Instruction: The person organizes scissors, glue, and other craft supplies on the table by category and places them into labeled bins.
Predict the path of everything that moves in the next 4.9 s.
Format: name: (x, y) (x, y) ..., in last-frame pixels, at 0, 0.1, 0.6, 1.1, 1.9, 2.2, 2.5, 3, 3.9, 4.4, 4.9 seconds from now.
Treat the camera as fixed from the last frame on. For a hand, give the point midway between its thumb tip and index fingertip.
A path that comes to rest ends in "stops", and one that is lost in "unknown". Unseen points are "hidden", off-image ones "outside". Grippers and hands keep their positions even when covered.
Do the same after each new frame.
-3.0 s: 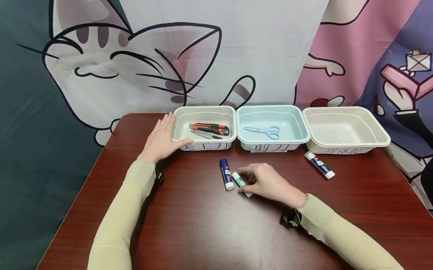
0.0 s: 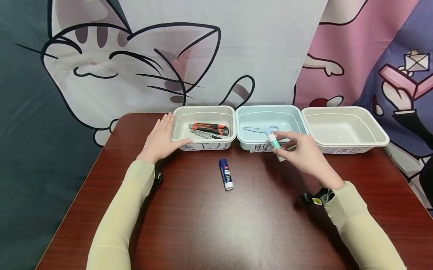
small green and white glue stick: (276, 146) (279, 145) (296, 133) (313, 123) (326, 119) (325, 123) (324, 125) (332, 133) stops
right hand: (274, 142) (277, 140) (294, 129) (313, 118) (326, 114) (324, 118) (325, 122) (332, 121) (335, 110) (326, 108) (315, 112)

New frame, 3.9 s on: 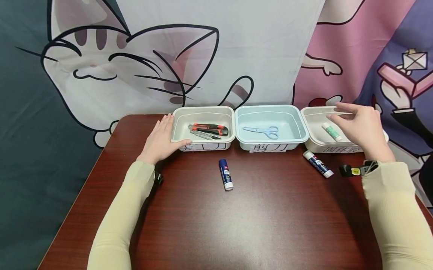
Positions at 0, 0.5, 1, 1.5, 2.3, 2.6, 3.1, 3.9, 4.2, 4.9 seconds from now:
right hand: (333, 109) (325, 107) (313, 111) (300, 118) (276, 134) (267, 140) (249, 155) (232, 173) (228, 173) (221, 174)

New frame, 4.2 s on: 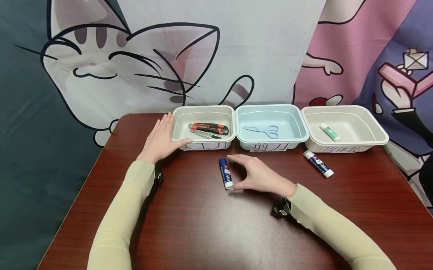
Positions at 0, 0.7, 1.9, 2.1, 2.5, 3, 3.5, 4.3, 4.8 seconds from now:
blue glue stick with blue cap: (226, 173) (225, 173) (227, 172) (229, 170) (235, 167) (243, 161) (252, 155) (272, 142) (287, 137)
right hand: (228, 173) (222, 174) (224, 173) (226, 171) (231, 167) (240, 161) (248, 155) (270, 142) (285, 137)

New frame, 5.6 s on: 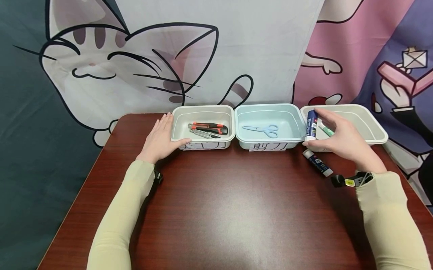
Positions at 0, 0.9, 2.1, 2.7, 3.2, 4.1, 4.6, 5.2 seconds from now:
blue glue stick with blue cap: (311, 127) (324, 124) (328, 133) stops
right hand: (311, 126) (326, 117) (336, 113) (337, 111) (333, 114) (328, 131) (324, 146) (323, 158)

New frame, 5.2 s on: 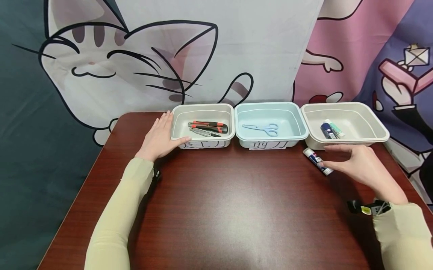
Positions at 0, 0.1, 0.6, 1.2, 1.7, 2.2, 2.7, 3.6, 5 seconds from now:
dark blue glue stick with white cap: (318, 161) (318, 161) (318, 161) (318, 161) (318, 161) (317, 161) (313, 160) (317, 143) (332, 121)
right hand: (324, 157) (323, 158) (319, 159) (319, 160) (318, 160) (318, 161) (314, 159) (318, 144) (331, 118)

